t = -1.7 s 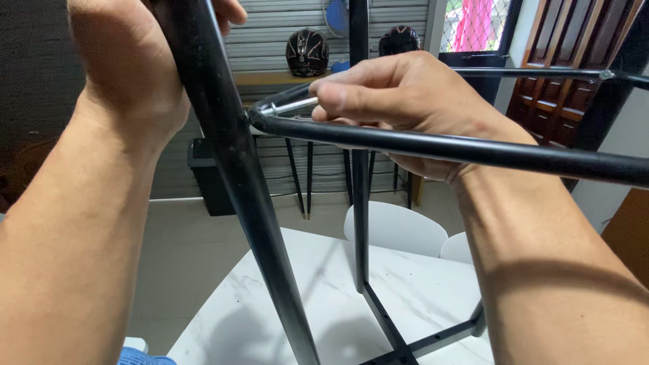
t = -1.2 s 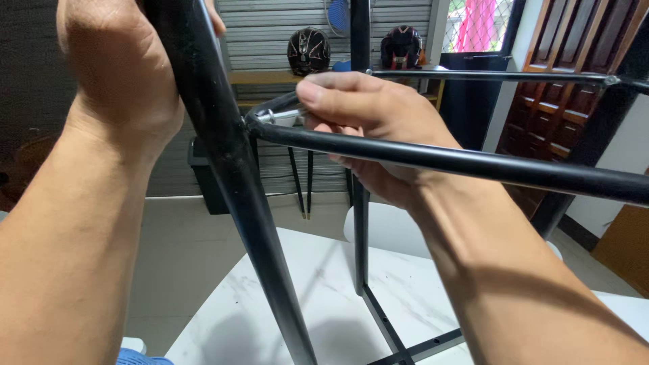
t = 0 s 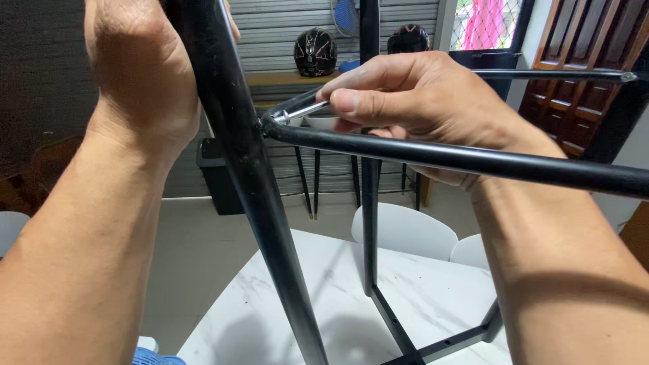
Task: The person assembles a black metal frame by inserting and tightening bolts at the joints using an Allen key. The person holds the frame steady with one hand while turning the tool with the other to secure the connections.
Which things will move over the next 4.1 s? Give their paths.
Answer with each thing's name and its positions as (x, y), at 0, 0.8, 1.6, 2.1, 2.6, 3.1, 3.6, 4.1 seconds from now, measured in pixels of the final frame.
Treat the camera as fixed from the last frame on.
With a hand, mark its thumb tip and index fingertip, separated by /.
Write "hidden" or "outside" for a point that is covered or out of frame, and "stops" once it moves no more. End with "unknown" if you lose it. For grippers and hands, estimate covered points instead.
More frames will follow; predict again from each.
left hand: (202, 10)/(216, 25) (191, 41)/(225, 125) (208, 45)/(217, 129) (197, 39)/(232, 118) (209, 41)/(222, 126) (207, 43)/(221, 131) (210, 46)/(214, 132) (218, 52)/(237, 131)
right hand: (338, 98)/(329, 90) (330, 103)/(326, 109) (322, 89)/(319, 109) (325, 96)/(321, 84) (317, 99)/(331, 122) (332, 87)/(328, 82) (341, 88)/(331, 99) (337, 82)/(330, 83)

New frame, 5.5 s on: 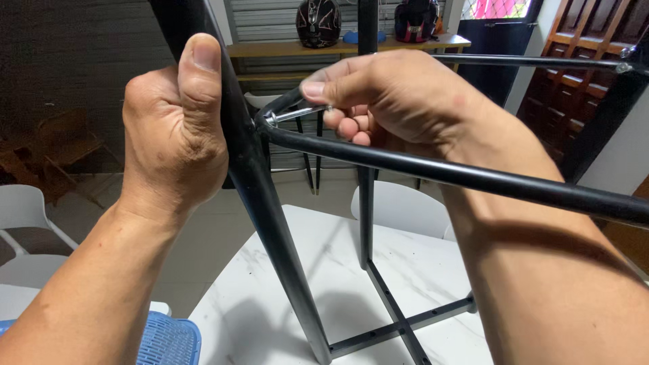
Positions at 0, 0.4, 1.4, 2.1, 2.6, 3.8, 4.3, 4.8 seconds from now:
left hand: (211, 70)/(224, 136) (213, 65)/(220, 136) (209, 60)/(223, 131) (210, 59)/(225, 129) stops
right hand: (307, 90)/(310, 104) (323, 101)/(316, 105) (323, 125)/(313, 86) (317, 113)/(321, 122) (321, 106)/(313, 102) (309, 122)/(319, 131) (316, 107)/(307, 108) (316, 126)/(311, 111)

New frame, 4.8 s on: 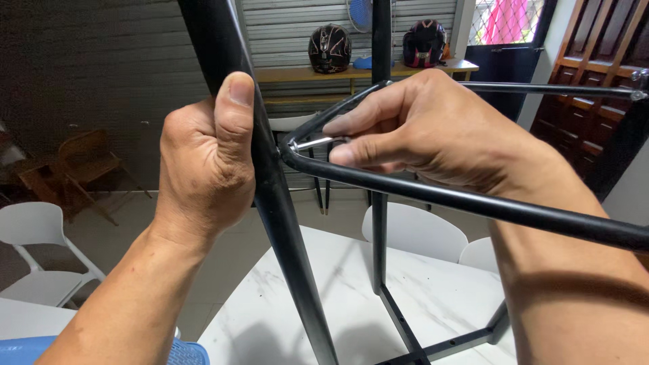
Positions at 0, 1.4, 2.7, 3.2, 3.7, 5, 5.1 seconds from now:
left hand: (247, 94)/(249, 159) (244, 94)/(253, 153) (243, 89)/(260, 149) (244, 94)/(248, 158) stops
right hand: (338, 154)/(331, 139) (327, 148)/(322, 128) (334, 139)/(322, 113) (334, 144)/(325, 139) (336, 132)/(323, 109) (338, 152)/(331, 128) (338, 152)/(331, 127)

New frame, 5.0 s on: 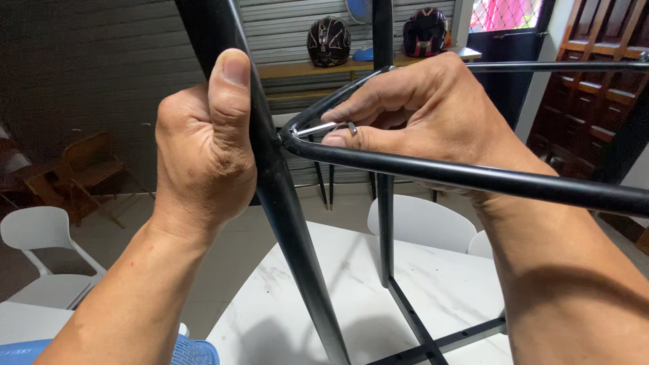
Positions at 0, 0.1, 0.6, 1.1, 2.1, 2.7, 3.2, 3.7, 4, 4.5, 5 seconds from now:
black metal stool frame: (401, 165) (401, 165) (397, 160) (395, 159) (387, 160) (392, 158) (393, 157) (385, 156) (385, 154) (385, 154) (390, 155)
right hand: (340, 143)/(331, 119) (340, 143)/(332, 118) (329, 130)/(329, 119) (338, 124)/(318, 134) (339, 94)/(345, 133) (346, 96)/(322, 122) (335, 142)/(334, 92) (341, 100)/(331, 101) (343, 114)/(336, 100) (338, 130)/(334, 116) (334, 123)/(322, 100)

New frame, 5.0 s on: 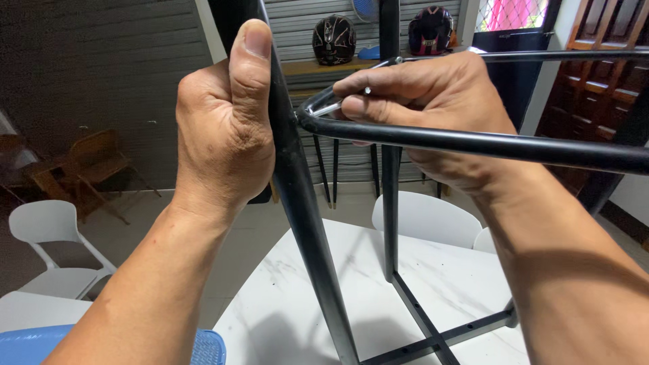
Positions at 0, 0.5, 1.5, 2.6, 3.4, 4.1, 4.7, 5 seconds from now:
black metal stool frame: (408, 136) (404, 130) (402, 132) (523, 157) (416, 130) (411, 152) (416, 171) (416, 170)
silver Allen key: (336, 106) (339, 106) (335, 105) (362, 246) (382, 166) (359, 91) (316, 112) (317, 109)
silver bolt: (310, 112) (308, 109) (311, 109) (347, 137) hidden hidden hidden hidden
silver bolt: (399, 60) (399, 60) (399, 60) (399, 60) (399, 60) (399, 60) (292, 104) (296, 101)
left hand: (259, 51)/(265, 128) (254, 55)/(269, 129) (265, 44)/(273, 125) (385, 49)/(383, 64) (248, 44)/(277, 89) outside/(272, 86) outside/(252, 67) outside/(253, 68)
right hand: (350, 106)/(338, 84) (359, 101)/(336, 94) (354, 89)/(348, 115) (392, 235)/(352, 257) (399, 173)/(402, 181) (383, 81)/(363, 80) (346, 108)/(328, 104) (343, 107)/(328, 94)

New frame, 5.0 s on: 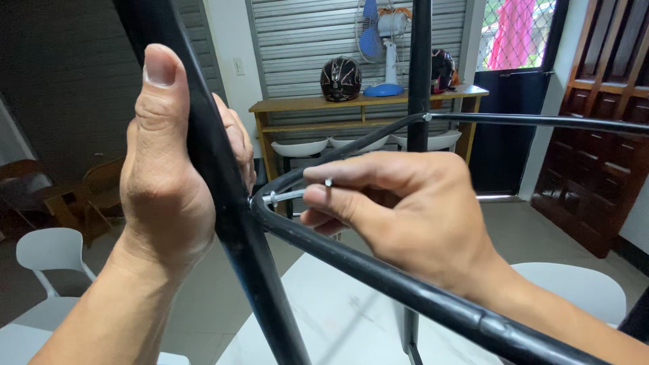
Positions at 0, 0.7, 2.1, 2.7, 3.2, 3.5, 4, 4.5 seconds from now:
black metal stool frame: (400, 286) (390, 279) (393, 280) (390, 279) (396, 277) stops
left hand: (151, 63)/(228, 157) (150, 70)/(234, 157) (143, 83)/(231, 165) (146, 80)/(234, 164) (149, 72)/(235, 159) (152, 70)/(234, 156) (148, 78)/(234, 160) (153, 82)/(233, 163)
right hand: (325, 193)/(312, 176) (313, 161)/(310, 202) (316, 167)/(318, 184) (330, 215)/(309, 192) (339, 223)/(325, 188) (310, 163)/(315, 187) (317, 214)/(297, 190) (307, 187)/(302, 182)

